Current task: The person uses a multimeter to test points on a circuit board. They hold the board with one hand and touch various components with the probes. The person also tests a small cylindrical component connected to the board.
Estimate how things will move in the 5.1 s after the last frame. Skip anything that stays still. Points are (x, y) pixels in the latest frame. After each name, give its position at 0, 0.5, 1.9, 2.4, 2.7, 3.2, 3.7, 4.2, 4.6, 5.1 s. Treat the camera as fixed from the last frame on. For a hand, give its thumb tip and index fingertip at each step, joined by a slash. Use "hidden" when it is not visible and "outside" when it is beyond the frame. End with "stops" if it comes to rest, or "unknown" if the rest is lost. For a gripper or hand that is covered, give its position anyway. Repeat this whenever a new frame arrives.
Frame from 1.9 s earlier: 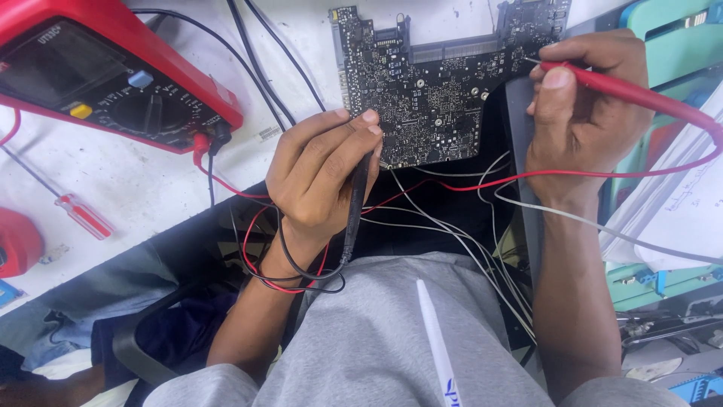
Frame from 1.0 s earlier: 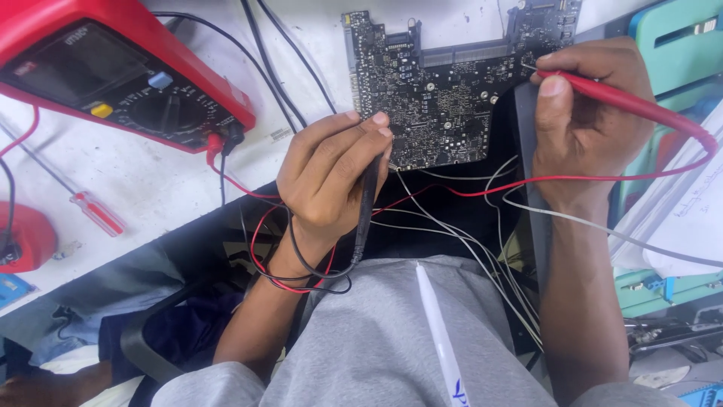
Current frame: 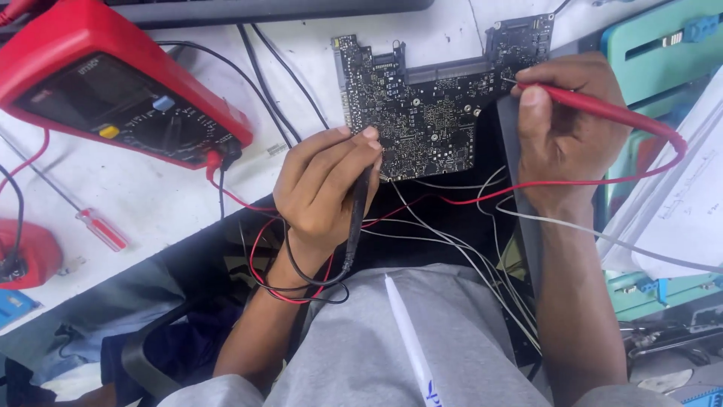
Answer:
red multimeter probe: (578, 101) (577, 100) (573, 97) (574, 98) (573, 97) (574, 98) (573, 99) (583, 97) (603, 102) (640, 117)
black circuit board: (432, 115) (432, 114) (426, 116) (425, 115) (425, 114) (425, 115) (428, 116) (426, 119) (432, 129) (441, 139)
left hand: (377, 150)/(376, 144) (378, 147)/(376, 146) (375, 151)/(373, 148) (374, 152)/(374, 148) (373, 154)/(374, 149) (372, 152)/(373, 149) (374, 152)/(374, 149) (374, 153)/(373, 150) (379, 160)/(375, 156) (384, 172)/(380, 152)
right hand: (535, 82)/(524, 77) (536, 79)/(526, 76) (535, 84)/(531, 74) (534, 83)/(529, 76) (534, 85)/(530, 75) (533, 84)/(528, 76) (534, 84)/(527, 76) (540, 85)/(533, 72) (578, 81)/(554, 75) (619, 87)/(584, 67)

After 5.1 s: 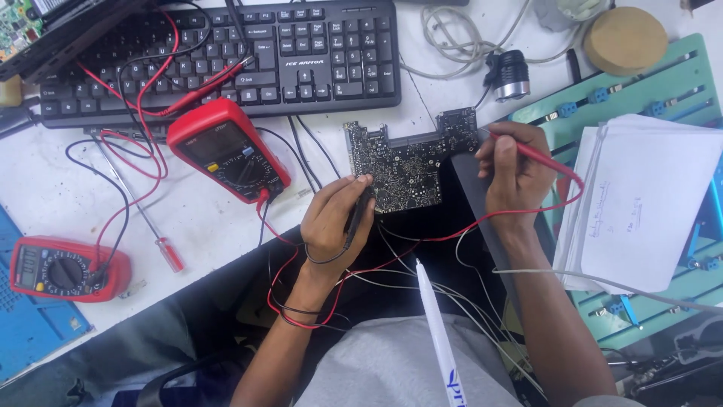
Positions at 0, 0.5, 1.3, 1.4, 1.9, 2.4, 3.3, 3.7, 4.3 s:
red multimeter probe: (529, 153) (524, 170) (521, 169) (516, 167) (514, 169) (520, 173) (510, 167) (506, 160) (507, 151)
black multimeter probe: (358, 213) (352, 215) (345, 216) stops
left hand: (375, 194)/(371, 178) (390, 213)/(359, 178) (387, 224)/(359, 187) (386, 223)/(358, 187) (383, 222)/(355, 187) (382, 222)/(355, 188) (388, 207)/(359, 176) stops
right hand: (509, 135)/(492, 129) (510, 138)/(491, 131) (505, 142)/(494, 130) (500, 143)/(488, 130) (497, 148)/(488, 131) (503, 149)/(488, 136) (483, 150)/(477, 146) (483, 149)/(478, 148) (483, 141)/(478, 138)

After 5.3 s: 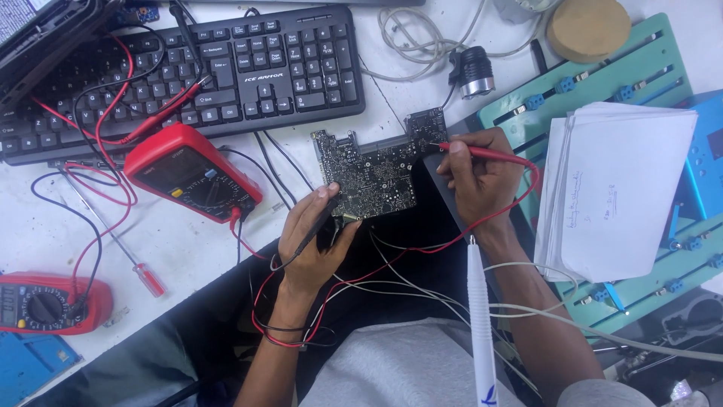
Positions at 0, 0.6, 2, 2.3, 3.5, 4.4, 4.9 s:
red multimeter probe: (481, 151) (508, 161) (496, 229) (511, 242) (507, 203) (496, 184) (486, 182)
black multimeter probe: (320, 220) (322, 221) (326, 229) (329, 214) (332, 229) (335, 227) (335, 224)
black circuit board: (378, 173) (380, 177) (380, 213) (385, 200) (392, 213) stops
left hand: (361, 217)/(330, 189) (367, 224)/(326, 191) (335, 228)/(319, 219) (346, 221)/(319, 207) (342, 232)/(323, 220) (344, 228)/(327, 218) (343, 224)/(328, 215)
right hand: (461, 142)/(454, 141) (509, 148)/(479, 155) (488, 231)/(472, 252) (508, 235)/(477, 262) (502, 208)/(491, 198) (494, 183)/(492, 180) (478, 186)/(478, 175)

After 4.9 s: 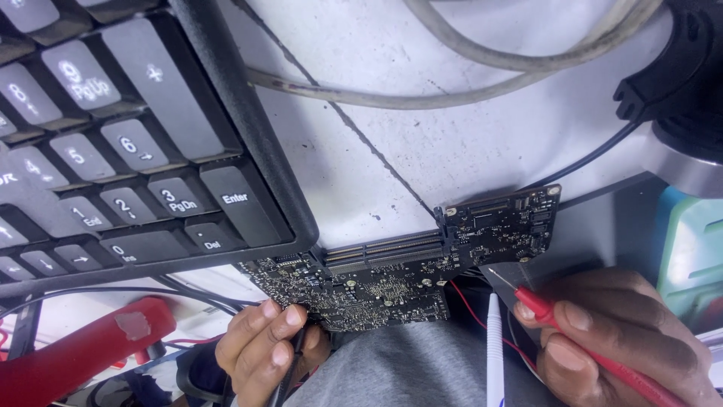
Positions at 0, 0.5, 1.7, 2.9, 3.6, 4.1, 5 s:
red multimeter probe: (582, 341) (582, 341) (582, 341) outside outside (396, 337) (394, 309)
black multimeter probe: (291, 362) (292, 361) (293, 362) outside (294, 392) (287, 324) (298, 358)
small silver cylindrical plug with cable: hidden hidden hidden hidden (310, 316) (310, 316) (326, 327)
small power socket board: hidden hidden hidden hidden hidden (323, 294) (347, 292)
left hand: (309, 333)/(276, 357) (310, 334)/(278, 357) (312, 332)/(278, 356) outside/(278, 403) (330, 403)/(344, 394) (309, 317)/(313, 318) (323, 339)/(316, 342)
right hand: (560, 337)/(568, 311) (554, 338)/(570, 305) (556, 335)/(569, 301) outside/(638, 392) outside (349, 313)/(339, 292) (341, 298)/(358, 311)

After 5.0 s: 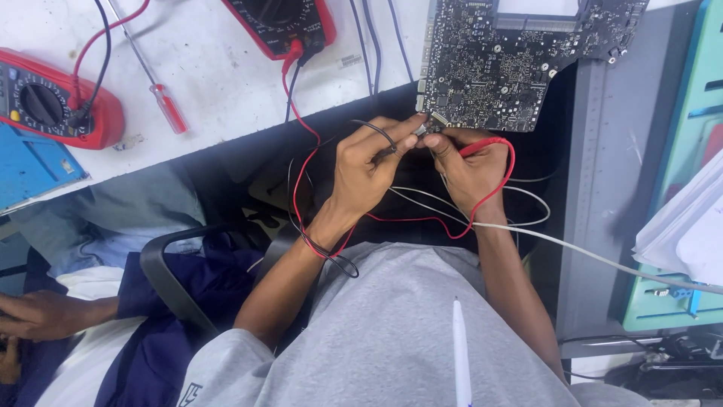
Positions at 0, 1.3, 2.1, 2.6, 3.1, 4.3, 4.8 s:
red multimeter probe: (467, 150) (471, 150) (485, 147) (479, 151) (474, 151) (476, 153) (478, 147)
black multimeter probe: (385, 151) (399, 151) (377, 153) (367, 149) (371, 146) (372, 143) (371, 151)
small silver cylindrical plug with cable: (419, 131) (420, 140) (408, 147) (410, 144) (414, 142) stops
small power socket board: (432, 128) (430, 135) (437, 149) (432, 146) (425, 146) (430, 148) (430, 141)
left hand: (416, 137)/(424, 118) (402, 135)/(425, 126) (404, 147)/(421, 132) (423, 152)/(416, 125) (423, 147)/(420, 123) (425, 155)/(422, 124) (422, 161)/(420, 123)
right hand: (425, 132)/(428, 157) (427, 136)/(428, 155) (436, 147)/(431, 162) (429, 152)/(431, 148) stops

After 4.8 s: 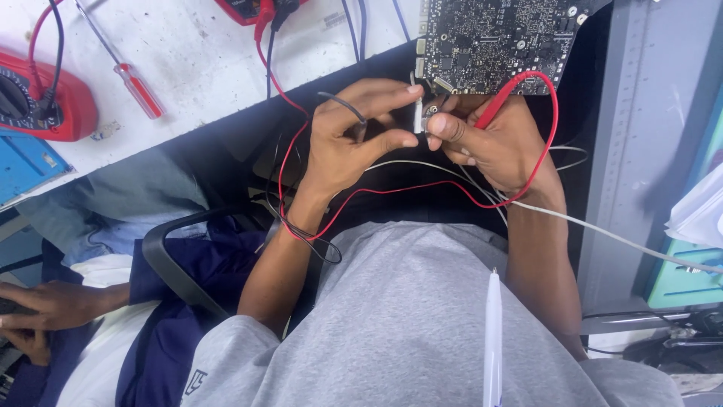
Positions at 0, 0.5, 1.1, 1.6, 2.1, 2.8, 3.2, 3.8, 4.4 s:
black multimeter probe: (363, 128) (392, 139) (395, 141) (390, 128) (380, 116) (368, 119) (369, 116) (377, 120) (377, 117)
small silver cylindrical plug with cable: (418, 116) (416, 121) (415, 127) (416, 125) (413, 115) (414, 101) stops
small power socket board: (432, 112) (428, 110) (425, 116) (428, 112) (427, 103) (429, 93) (430, 96) (430, 86) (430, 87)
left hand: (422, 137)/(418, 91) (409, 117)/(414, 104) (400, 115)/(413, 111) (418, 132)/(414, 110) (411, 117)/(394, 113) (408, 110)/(401, 105) (408, 111)/(402, 109) (416, 121)/(409, 81) (412, 120)/(406, 76)
right hand: (428, 120)/(431, 119) (424, 116)/(428, 131) (426, 120)/(421, 124) (427, 118)/(437, 146) (428, 102)/(424, 115) (426, 92)/(421, 97) (425, 95)/(421, 96) (430, 88)/(422, 91) (426, 93)/(424, 101)

